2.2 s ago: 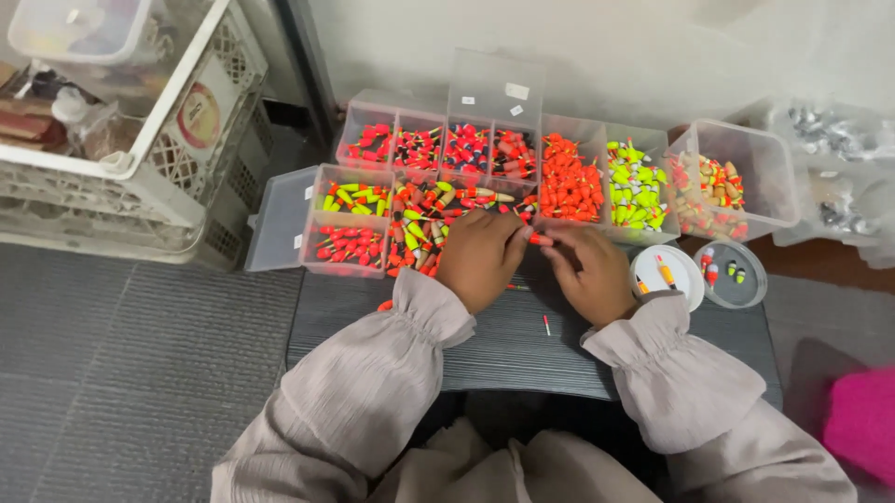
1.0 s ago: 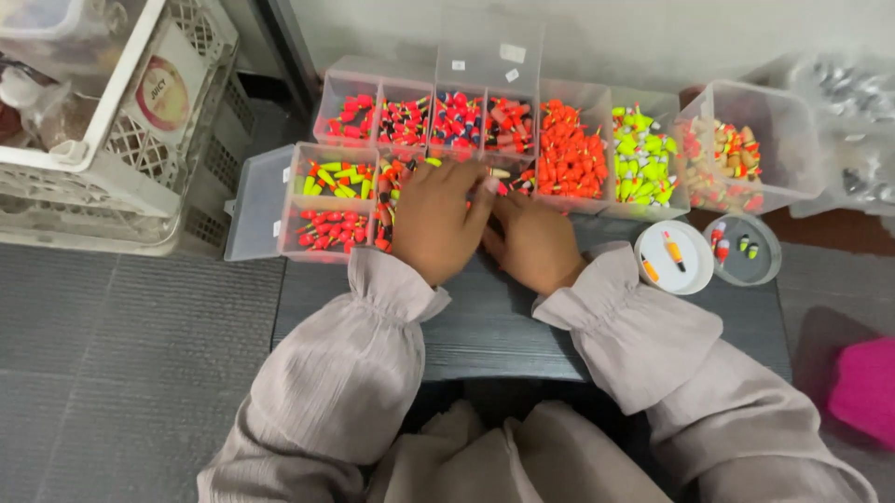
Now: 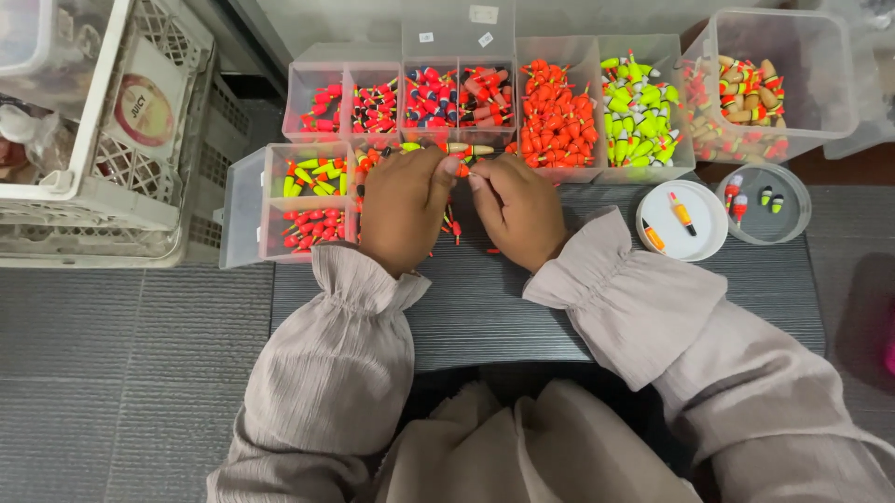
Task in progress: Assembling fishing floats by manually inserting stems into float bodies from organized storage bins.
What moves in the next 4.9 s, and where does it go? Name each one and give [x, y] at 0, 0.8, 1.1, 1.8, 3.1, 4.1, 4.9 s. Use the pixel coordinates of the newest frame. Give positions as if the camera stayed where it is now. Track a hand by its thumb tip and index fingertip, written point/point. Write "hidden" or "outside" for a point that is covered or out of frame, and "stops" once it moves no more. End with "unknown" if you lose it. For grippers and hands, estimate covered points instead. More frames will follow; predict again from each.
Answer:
left hand: [454, 161]/[450, 177] [452, 173]/[471, 152] [462, 166]/[460, 165] [461, 160]/[466, 149] [446, 166]/[442, 167] [443, 163]/[451, 174] [446, 161]/[451, 174]
right hand: [474, 179]/[469, 176] [481, 172]/[472, 172] [480, 175]/[470, 174] [475, 178]/[469, 170] [464, 194]/[452, 174] [468, 178]/[466, 158] [468, 180]/[469, 154]

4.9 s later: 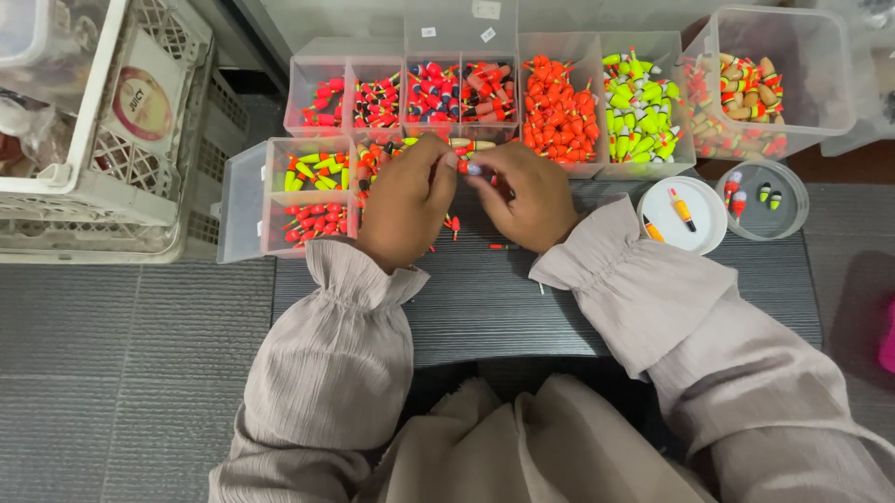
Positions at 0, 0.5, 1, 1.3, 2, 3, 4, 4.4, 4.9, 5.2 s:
red and grey float: [468, 168] [472, 167] [472, 169] [484, 165] [754, 209] [767, 211] stops
left hand: [447, 157]/[452, 170] [452, 158]/[455, 170] [460, 160]/[457, 171] [474, 172]/[475, 170] [451, 169]/[453, 170] [496, 209]/[497, 202] [498, 203]/[499, 202] [497, 205]/[495, 207] [499, 206]/[500, 202] [493, 204]/[496, 197]
right hand: [469, 176]/[470, 150] [472, 176]/[473, 155] [472, 176]/[473, 158] [490, 176]/[490, 157] [750, 204]/[763, 203] [508, 216]/[506, 200] [512, 205]/[515, 195] [510, 211]/[518, 192] [513, 206]/[513, 196] [509, 208]/[511, 198]

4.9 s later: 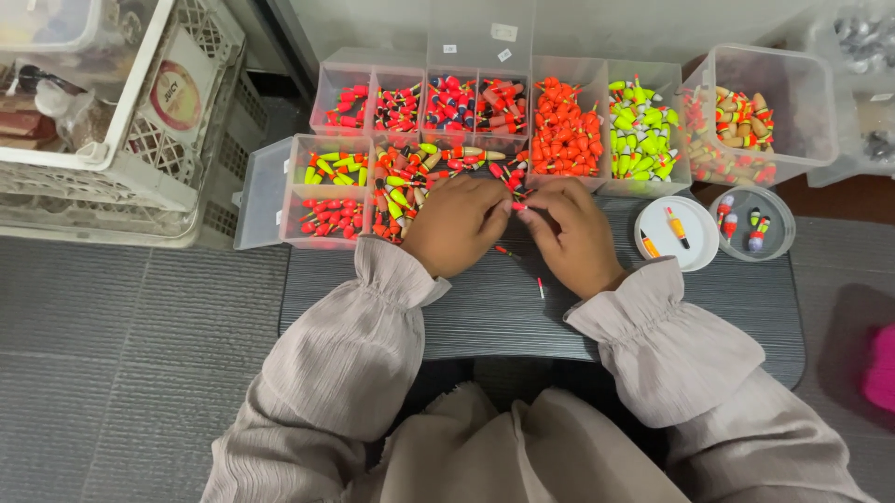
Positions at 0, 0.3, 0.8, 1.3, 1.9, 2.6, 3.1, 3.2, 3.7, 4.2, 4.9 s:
yellow-orange float with black tip: hidden hidden [358, 294] [400, 273] [520, 198] [532, 195] [522, 200] [523, 201] [522, 203] stops
left hand: [509, 209]/[509, 207] [504, 207]/[507, 202] [268, 104]/[279, 93] [306, 112]/[323, 106] [505, 204]/[507, 194] [508, 194]/[508, 195] [504, 192]/[504, 194] [507, 195]/[506, 197] [509, 196]/[506, 199] [509, 192]/[507, 198] [503, 189]/[504, 193]
right hand: [523, 210]/[524, 201] [519, 211]/[521, 202] [408, 134]/[413, 102] [424, 284]/[434, 274] [549, 195]/[538, 187] [527, 207]/[540, 183] [534, 206]/[538, 196] [539, 201]/[539, 200] [538, 201]/[536, 203] [540, 199]/[534, 204] [535, 206]/[539, 199]

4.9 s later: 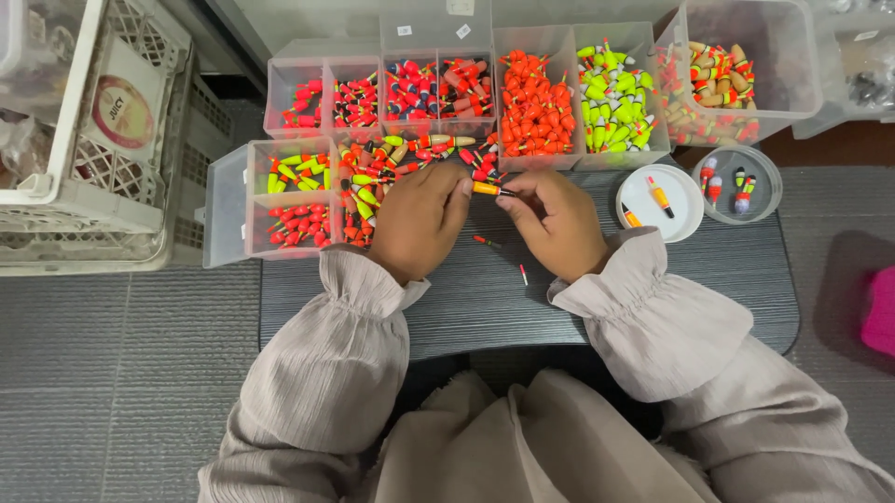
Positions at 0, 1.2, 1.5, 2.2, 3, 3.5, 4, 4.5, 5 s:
yellow-orange float with black tip: [488, 189] [639, 196] stops
orange float: hidden [351, 330] [351, 330] [351, 330] [351, 330] [351, 330] [490, 291] [508, 297] [511, 296]
left hand: [467, 183]/[470, 185] [257, 246]/[254, 231] [226, 365]/[231, 343] [259, 350]/[261, 330] [344, 326]/[338, 327] [391, 300]/[362, 299] [475, 279]/[472, 273] [492, 279]/[491, 286] [495, 279]/[495, 284]
right hand: [503, 196]/[507, 188] [721, 225]/[731, 214] [796, 272]/[810, 282] [786, 273]/[780, 301] [751, 296]/[780, 286] [608, 324]/[623, 309] [508, 298]/[506, 264] [504, 290]/[506, 277] [506, 293]/[513, 268]

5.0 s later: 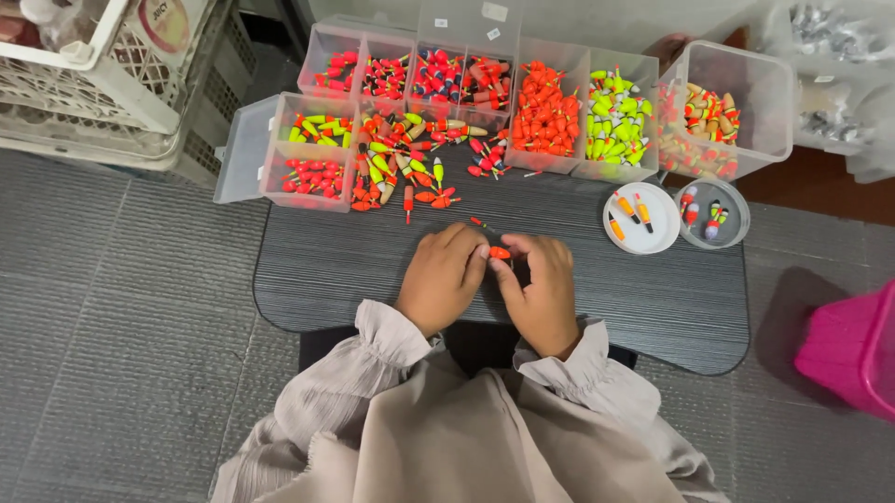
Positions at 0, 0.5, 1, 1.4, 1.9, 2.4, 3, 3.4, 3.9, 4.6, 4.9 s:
orange float: [499, 253] [499, 257] [510, 234] [486, 207] [458, 177] hidden hidden hidden hidden hidden hidden
orange float: hidden hidden hidden hidden hidden [440, 189] [440, 208] [451, 196] [450, 189] [455, 198] [455, 191]
left hand: [486, 247]/[485, 254] [488, 249]/[487, 254] [499, 225]/[496, 235] [484, 215]/[485, 229] [454, 183]/[463, 193] [408, 173]/[417, 176] [437, 209]/[428, 204] [451, 190]/[450, 193] [454, 184]/[455, 174] [459, 182]/[454, 190] [461, 183]/[462, 176]
right hand: [493, 261]/[504, 240] [492, 265]/[496, 247] [510, 252]/[513, 239] [497, 239]/[502, 217] [485, 197]/[485, 209] [454, 202]/[454, 177] [450, 206]/[452, 200] [461, 201]/[457, 198] [462, 197]/[462, 204] [462, 204]/[461, 205] [470, 201]/[463, 196]

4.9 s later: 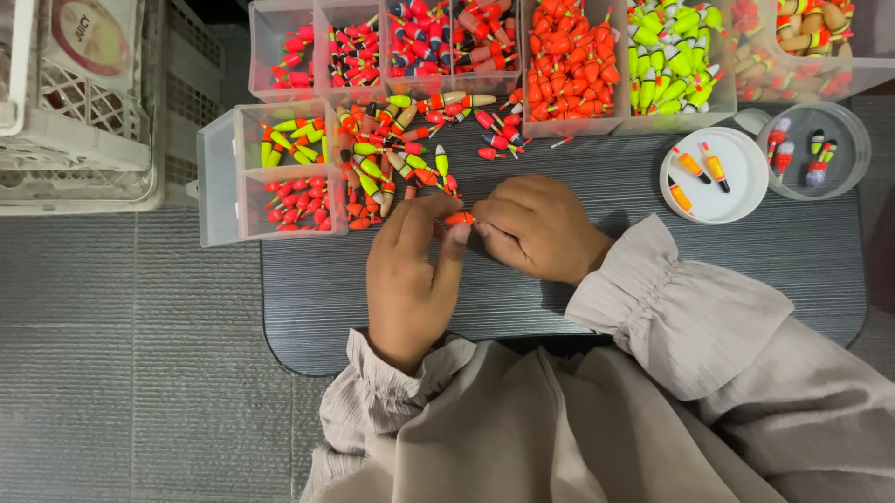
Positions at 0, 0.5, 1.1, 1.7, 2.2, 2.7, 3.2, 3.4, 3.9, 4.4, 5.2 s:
orange float: [433, 200] [433, 200] [433, 200] [433, 200] [433, 200] [433, 200] [435, 209] [446, 212] [449, 213] stops
left hand: [462, 221]/[463, 207] [452, 215]/[453, 210] [462, 221]/[456, 222] [473, 224]/[461, 208] [461, 219]/[453, 211] [421, 217]/[409, 185] [405, 208]/[401, 187] [427, 207]/[424, 211] [447, 221]/[440, 206] [453, 218]/[450, 211] [451, 218]/[451, 218]
right hand: [481, 225]/[472, 214] [477, 225]/[466, 212] [476, 230]/[463, 217] [484, 217]/[469, 207] [479, 223]/[468, 212] [567, 97]/[579, 53] [454, 209]/[455, 195] [454, 216]/[449, 197] [462, 217]/[459, 211] [469, 211]/[464, 220] [466, 216]/[465, 223]

